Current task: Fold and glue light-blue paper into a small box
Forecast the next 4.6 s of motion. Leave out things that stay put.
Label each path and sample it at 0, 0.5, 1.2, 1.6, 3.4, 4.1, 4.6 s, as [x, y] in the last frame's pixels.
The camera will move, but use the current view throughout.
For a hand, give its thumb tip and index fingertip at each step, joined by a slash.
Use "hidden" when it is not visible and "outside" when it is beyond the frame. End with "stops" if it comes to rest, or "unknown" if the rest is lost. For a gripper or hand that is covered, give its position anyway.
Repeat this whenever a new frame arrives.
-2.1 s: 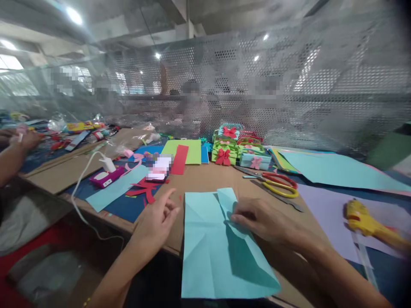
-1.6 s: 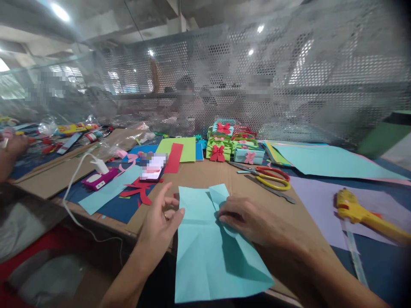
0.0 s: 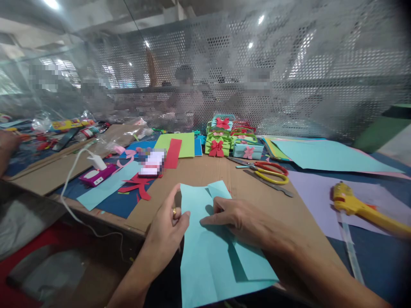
light-blue creased paper: [218, 248] [219, 247] [231, 241] [237, 237] [214, 217] [209, 223] [208, 220]
yellow hot glue gun: [356, 206] [356, 206] [356, 206] [356, 206] [356, 206] [277, 180] [218, 161]
left hand: [191, 210]/[180, 186] [192, 208]/[181, 186] [206, 219]/[207, 204] [207, 215]/[207, 208] [203, 218]/[216, 207] [206, 205]/[200, 201] [190, 188]/[195, 189]
right hand: [222, 218]/[200, 225] [223, 219]/[202, 227] [230, 206]/[220, 211] [233, 189]/[225, 192] [362, 181]/[366, 172] unknown

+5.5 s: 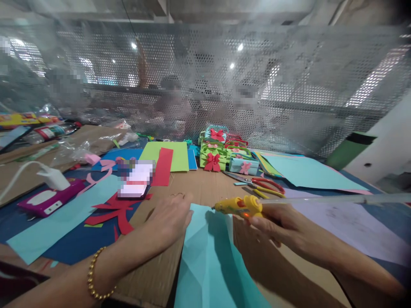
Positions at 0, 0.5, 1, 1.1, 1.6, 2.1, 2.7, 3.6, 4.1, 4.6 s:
yellow hot glue gun: [243, 206] [246, 206] [238, 209] [236, 209] [238, 208] [238, 208] [238, 207] [252, 198] [260, 197] hidden
left hand: [188, 210]/[189, 209] [187, 212]/[203, 210] [185, 212]/[194, 213] [184, 213]/[194, 213] [186, 213]/[194, 214] [185, 213]/[194, 214] [188, 211]/[196, 214] [197, 216]/[198, 218] [199, 217]/[203, 219] [200, 221]/[203, 213]
right hand: [248, 219]/[257, 234] [251, 218]/[255, 232] [240, 219]/[251, 232] [239, 221]/[248, 230] [240, 219]/[253, 230] [241, 218]/[253, 231] [240, 215]/[251, 228] [256, 207]/[257, 222] [266, 207]/[263, 223] unknown

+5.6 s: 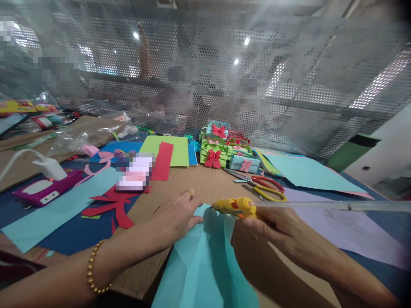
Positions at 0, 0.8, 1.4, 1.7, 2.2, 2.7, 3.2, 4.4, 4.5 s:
light-blue creased paper: [204, 261] [203, 261] [205, 260] [204, 260] [205, 255] [212, 264] stops
yellow hot glue gun: [238, 207] [240, 203] [242, 201] [267, 190] [355, 235] [342, 228] stops

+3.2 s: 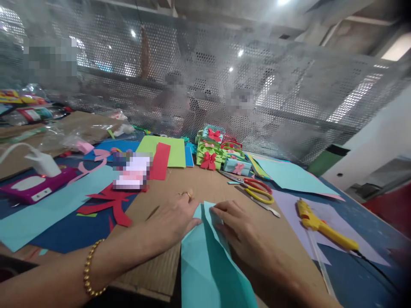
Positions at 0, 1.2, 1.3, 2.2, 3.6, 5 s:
left hand: [196, 220]/[196, 209] [197, 219]/[203, 206] [198, 218]/[206, 207] [196, 219]/[198, 214] [194, 215]/[198, 216] [197, 205]/[202, 202]
right hand: [219, 222]/[208, 216] [213, 220]/[205, 217] [213, 221]/[205, 219] [209, 224]/[202, 211] [219, 232]/[204, 224] [221, 228]/[206, 225]

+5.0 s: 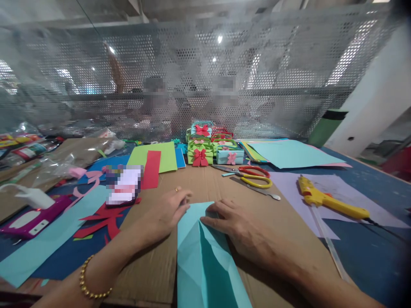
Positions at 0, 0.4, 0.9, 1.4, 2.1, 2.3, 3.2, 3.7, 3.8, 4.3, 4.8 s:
light-blue creased paper: [205, 257] [206, 258] [207, 260] [208, 262] [209, 265] [219, 268] [211, 265] [211, 260] stops
left hand: [189, 206]/[195, 202] [188, 211]/[196, 210] [186, 211]/[193, 213] [189, 207]/[195, 209] [192, 219]/[204, 229] [199, 219]/[205, 226] [200, 231]/[211, 233] [207, 234]/[223, 246] [206, 233]/[222, 246] [207, 230]/[220, 241] [215, 229]/[218, 235]
right hand: [215, 224]/[200, 224] [215, 224]/[200, 224] [217, 225]/[201, 225] [226, 220]/[208, 225] [222, 241]/[211, 258] [224, 238]/[219, 240] [238, 224]/[237, 235] [237, 222]/[241, 235] [236, 223]/[236, 233] [235, 225]/[233, 234] [233, 227]/[233, 235]

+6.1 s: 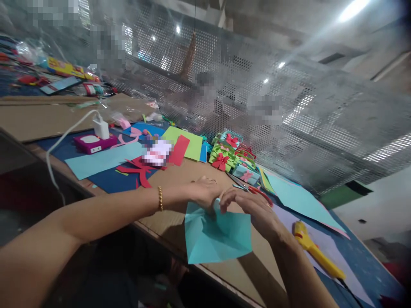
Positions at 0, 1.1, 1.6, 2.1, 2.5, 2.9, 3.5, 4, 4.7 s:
light-blue creased paper: [215, 234] [218, 227] [220, 219] [222, 224] [219, 218] [211, 215] [207, 215] [206, 219] [216, 236]
right hand: [233, 197]/[223, 210] [224, 191]/[211, 214] [223, 197]/[208, 207] [216, 196]/[202, 207] [216, 193]/[203, 209] [212, 203]/[209, 210] [214, 211]/[212, 199] [214, 214]/[211, 201] [221, 214]/[215, 209]

